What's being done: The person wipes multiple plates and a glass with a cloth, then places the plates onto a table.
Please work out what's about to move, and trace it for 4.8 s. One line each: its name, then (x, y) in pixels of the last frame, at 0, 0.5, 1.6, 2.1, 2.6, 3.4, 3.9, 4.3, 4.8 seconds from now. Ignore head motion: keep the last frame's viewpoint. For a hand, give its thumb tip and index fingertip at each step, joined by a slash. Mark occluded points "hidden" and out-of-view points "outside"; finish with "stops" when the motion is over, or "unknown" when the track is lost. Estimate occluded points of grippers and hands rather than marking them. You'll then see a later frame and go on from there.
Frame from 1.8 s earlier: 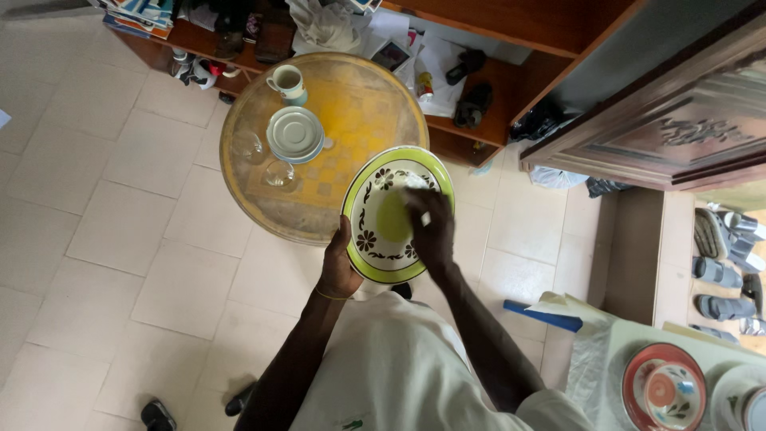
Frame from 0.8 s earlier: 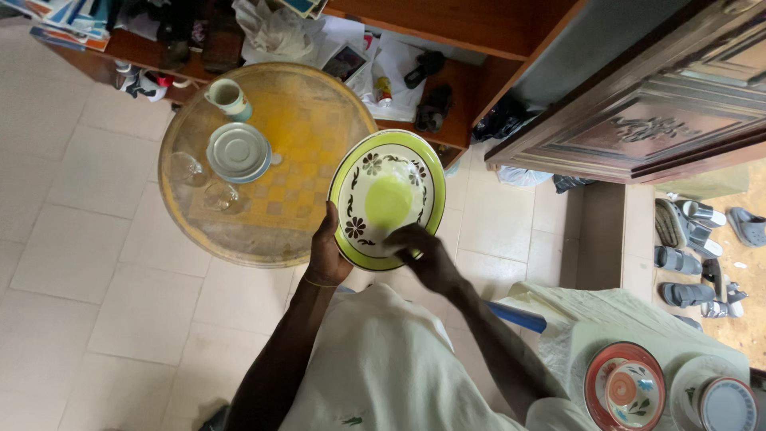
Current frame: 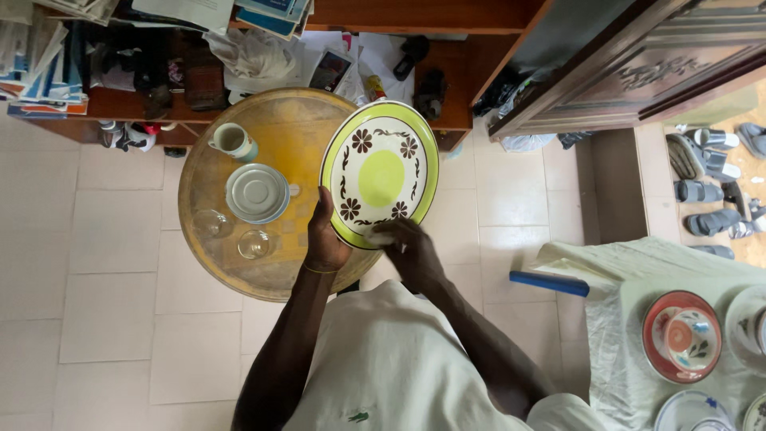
green-rimmed plate with brown flowers: (381, 175) (374, 187) (399, 200) (391, 196) (387, 191) (398, 199) (380, 185) (380, 187) (403, 218)
small white cloth: (382, 237) (399, 206) (403, 196) (415, 229) (390, 271) (398, 201) (398, 265) (482, 197) hidden
left hand: (320, 189)/(347, 170) (311, 201)/(342, 181) (341, 205)/(371, 189) (334, 204)/(363, 184) (330, 202)/(358, 181) (339, 206)/(370, 191) (320, 196)/(351, 175) (304, 200)/(335, 176) (324, 215)/(354, 198)
right hand: (388, 246)/(379, 230) (407, 203)/(410, 189) (408, 205)/(402, 186) (422, 236)/(412, 230) (402, 274)/(389, 264) (413, 205)/(404, 194) (400, 269)/(394, 248) (487, 202)/(484, 189) (436, 190)/(426, 179)

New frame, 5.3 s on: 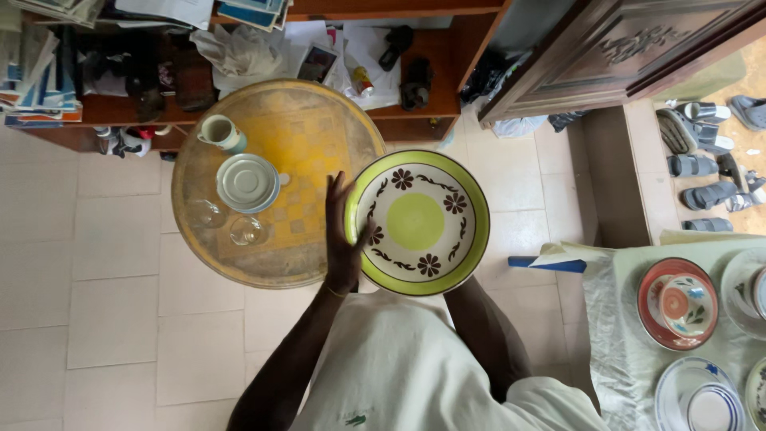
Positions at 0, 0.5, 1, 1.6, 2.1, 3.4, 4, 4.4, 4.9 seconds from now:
green-rimmed plate with brown flowers: (416, 221) (422, 208) (373, 172) (338, 185) (313, 174) (367, 193) (436, 199) (448, 205) (454, 210)
small white cloth: hidden hidden (457, 148) (387, 137) (285, 186) (406, 137) (466, 165) (473, 173) (446, 195)
left hand: (374, 219)/(354, 185) (390, 254)/(404, 241) (327, 211)/(335, 200) (307, 214)/(311, 207) (289, 207)/(294, 202) (335, 219)/(340, 215) (401, 217)/(405, 207) (420, 221)/(420, 206) (430, 229)/(435, 220)
right hand: (446, 188)/(434, 178) (440, 182)/(431, 172) (464, 160)/(464, 148) (392, 143)/(395, 128) (287, 193)/(286, 169) (415, 140)/(415, 129) (480, 165)/(488, 154) (463, 184)/(485, 165) (451, 206)/(456, 187)

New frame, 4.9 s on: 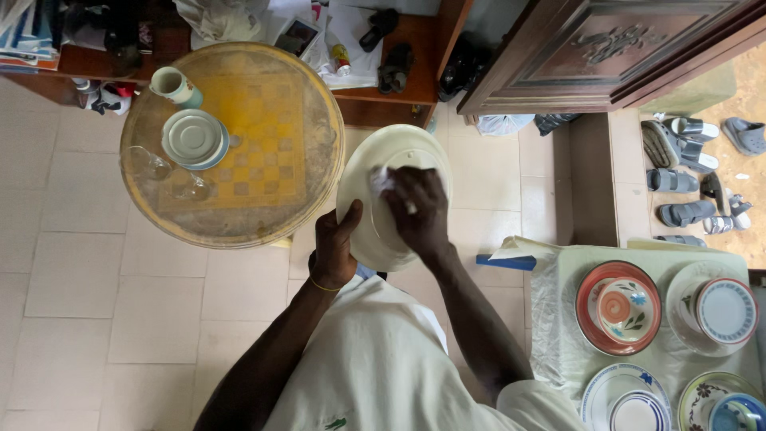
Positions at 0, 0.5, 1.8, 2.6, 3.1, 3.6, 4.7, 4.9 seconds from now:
green-rimmed plate with brown flowers: (393, 198) (398, 195) (416, 196) (409, 189) (387, 183) (318, 149) (344, 175) (344, 177)
small white cloth: (382, 180) (429, 179) (436, 188) (457, 189) (459, 183) (377, 170) (384, 115) (325, 121)
left hand: (363, 214)/(374, 206) (356, 202)/(369, 195) (374, 200)/(382, 190) (366, 189)/(373, 189) (324, 180)/(339, 172) (240, 146)/(263, 128) (305, 180)/(307, 191) (317, 181)/(322, 185)
right hand: (388, 192)/(390, 172) (430, 193)/(434, 172) (450, 198)/(449, 177) (463, 201)/(467, 182) (458, 196)/(467, 179) (386, 184)/(382, 164) (385, 129)/(394, 110) (340, 141)/(333, 113)

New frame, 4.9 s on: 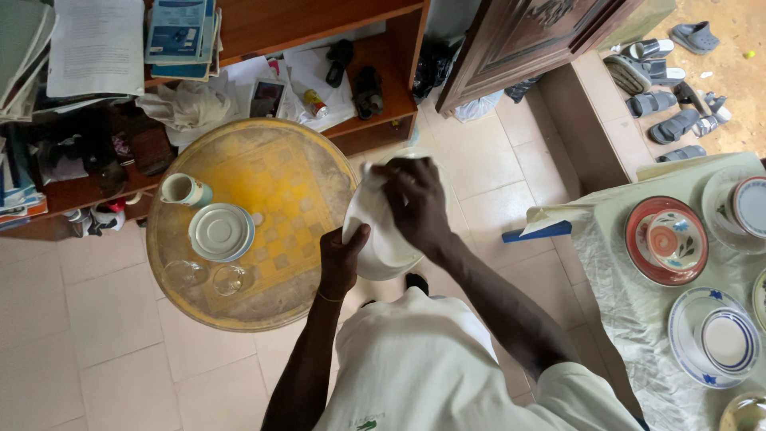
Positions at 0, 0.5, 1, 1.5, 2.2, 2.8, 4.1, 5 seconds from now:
green-rimmed plate with brown flowers: (388, 215) (402, 211) (414, 183) (426, 190) (357, 188) (340, 186) (447, 225) (421, 218)
small white cloth: (372, 175) (443, 162) (454, 229) (425, 184) (339, 177) (350, 239) (533, 144) (483, 160)
left hand: (366, 228)/(369, 230) (350, 221)/(357, 215) (366, 205)/(370, 189) (392, 202)/(400, 212) (314, 195)/(320, 223) (289, 184)/(313, 178) (383, 216)/(407, 214) (376, 219)/(389, 214)
right hand: (389, 187)/(379, 166) (450, 170)/(445, 155) (464, 237)/(462, 224) (436, 195)/(436, 175) (350, 191)/(341, 167) (365, 253)/(348, 236) (534, 153)/(536, 139) (491, 162)/(481, 146)

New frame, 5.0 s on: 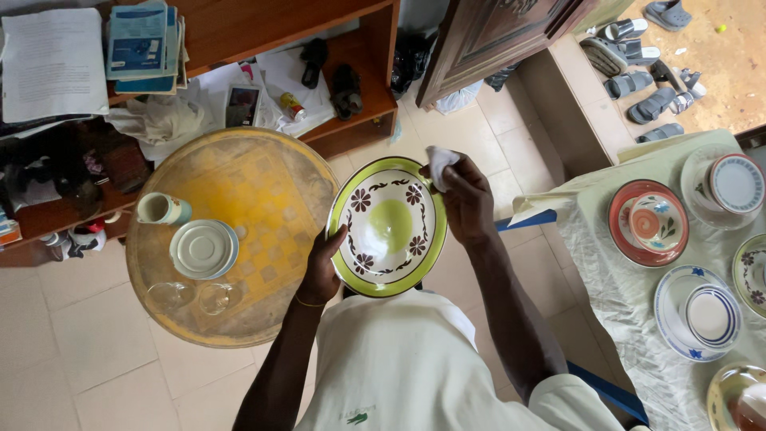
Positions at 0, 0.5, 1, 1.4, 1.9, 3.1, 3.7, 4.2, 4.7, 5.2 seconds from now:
green-rimmed plate with brown flowers: (387, 226) (381, 206) (402, 205) (375, 197) (334, 192) (414, 160) (452, 147) (485, 156) (465, 164) (444, 229)
small white cloth: (440, 165) (408, 231) (371, 188) (405, 162) (342, 249) (495, 194) (496, 249) (490, 214) (518, 251) (522, 278)
left hand: (339, 231)/(354, 224) (329, 221)/(340, 205) (348, 211)/(365, 198) (317, 210)/(338, 191) (271, 205)/(296, 189) (356, 168)/(372, 151) (398, 168)/(404, 146) (436, 176)/(439, 158) (403, 179)/(419, 158) (380, 221)/(400, 206)
right hand: (448, 167)/(437, 150) (426, 226)/(422, 215) (381, 200)/(374, 182) (409, 176)/(407, 161) (350, 251)/(338, 243) (506, 198)/(497, 187) (499, 259)/(491, 247) (500, 228)/(500, 204) (512, 261)/(512, 245) (514, 287)/(518, 269)

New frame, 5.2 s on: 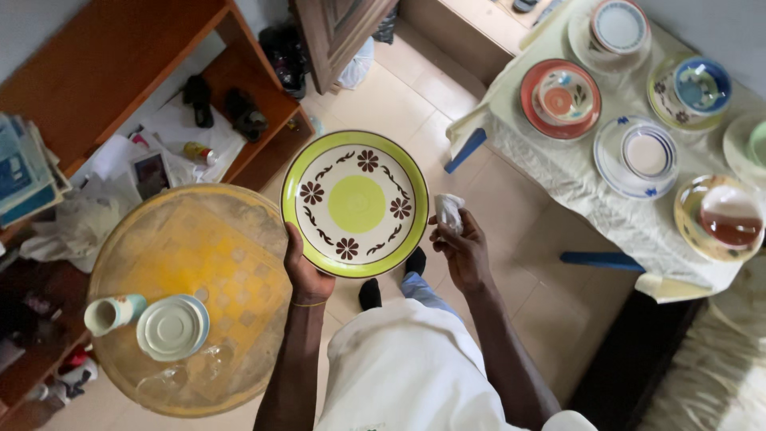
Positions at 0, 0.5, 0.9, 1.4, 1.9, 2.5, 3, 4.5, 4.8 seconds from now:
green-rimmed plate with brown flowers: (356, 204) (448, 211) (524, 189) (553, 135) (543, 88) (535, 54) (532, 50) (572, 59) (577, 70)
small white cloth: (449, 212) (555, 266) (614, 256) (619, 210) (589, 157) (564, 128) (567, 117) (602, 99) (600, 100)
left hand: (288, 226)/(308, 203) (394, 213)/(404, 198) (478, 188)/(483, 178) (514, 130)/(519, 124) (510, 73)/(518, 74) (504, 33)/(512, 39) (502, 27)/(509, 34) (546, 46)/(546, 51) (554, 62)/(544, 75)
right hand: (445, 224)/(444, 206) (589, 264)/(550, 248) (633, 237)/(616, 246) (627, 184)/(625, 187) (597, 134)/(596, 134) (576, 105)/(568, 109) (575, 96)/(569, 102) (603, 80)/(598, 86) (601, 82)/(596, 87)

